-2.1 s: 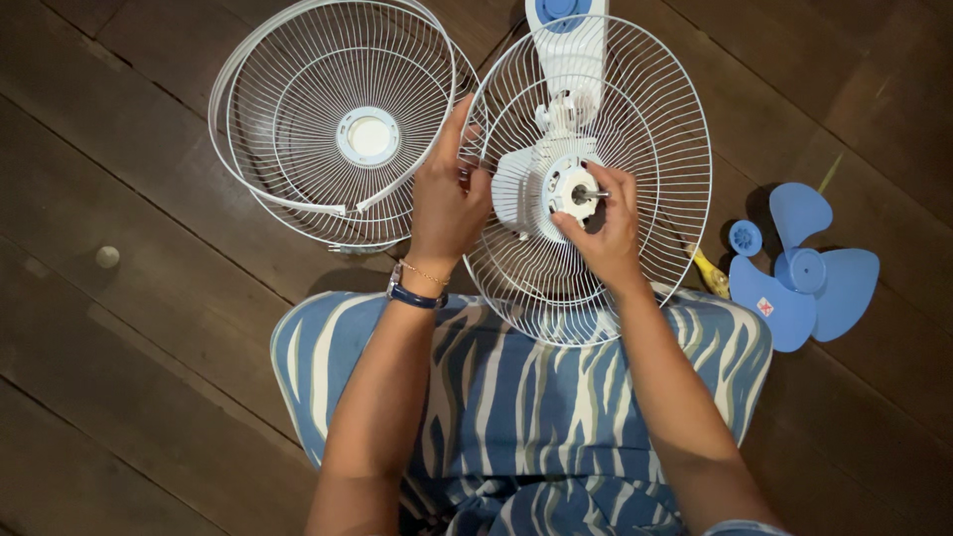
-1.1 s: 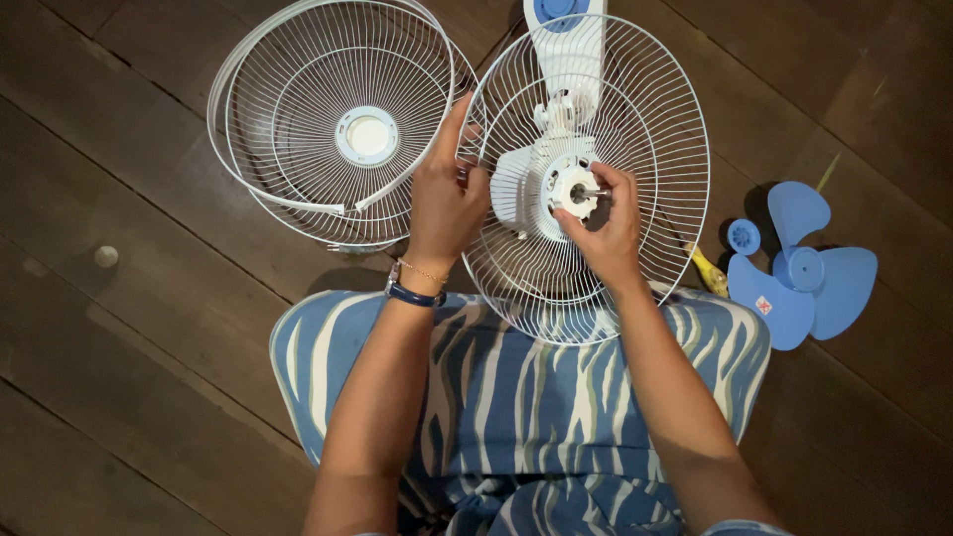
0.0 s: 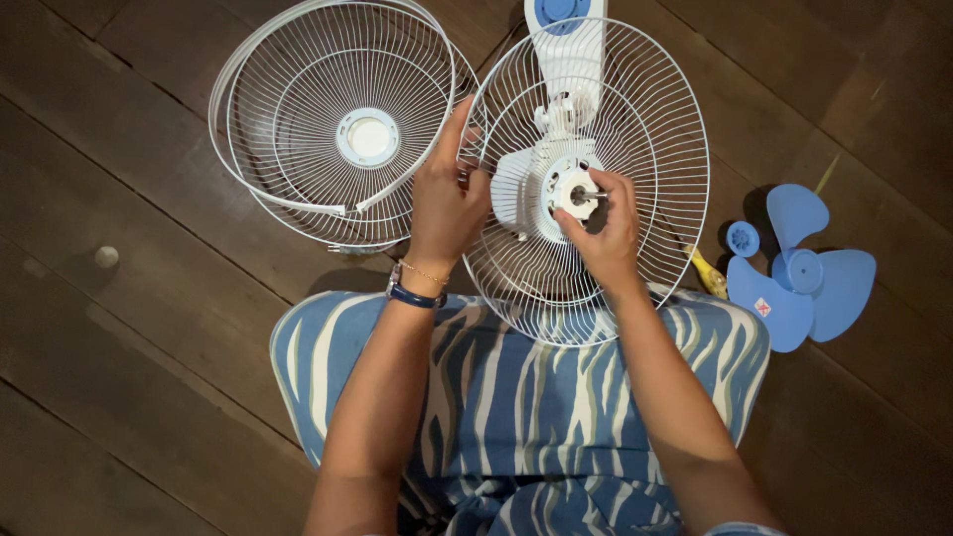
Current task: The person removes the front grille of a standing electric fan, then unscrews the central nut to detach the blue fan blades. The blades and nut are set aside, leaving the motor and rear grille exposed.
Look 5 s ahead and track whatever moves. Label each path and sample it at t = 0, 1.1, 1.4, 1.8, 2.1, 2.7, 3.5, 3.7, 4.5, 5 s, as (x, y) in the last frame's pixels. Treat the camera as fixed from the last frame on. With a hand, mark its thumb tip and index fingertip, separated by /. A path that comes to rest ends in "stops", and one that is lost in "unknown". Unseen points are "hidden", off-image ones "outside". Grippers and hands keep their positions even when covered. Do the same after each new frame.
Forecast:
left hand: (474, 169)/(466, 94) (473, 172)/(469, 95) (471, 172)/(470, 95) (465, 141)/(471, 96) (462, 118)/(471, 94) (465, 120)/(472, 95) (462, 148)/(486, 114) (462, 143)/(505, 125) stops

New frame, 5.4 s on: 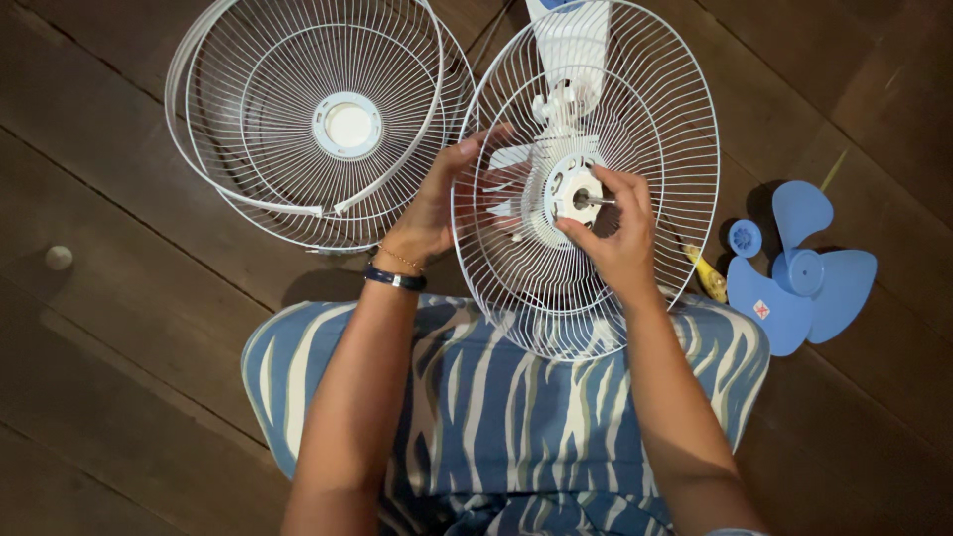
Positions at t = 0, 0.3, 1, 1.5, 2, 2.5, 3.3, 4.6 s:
left hand: (470, 151)/(513, 133) (471, 150)/(513, 134) (471, 149)/(512, 134) (469, 148)/(512, 135) (475, 153)/(501, 123) (478, 154)/(494, 105) stops

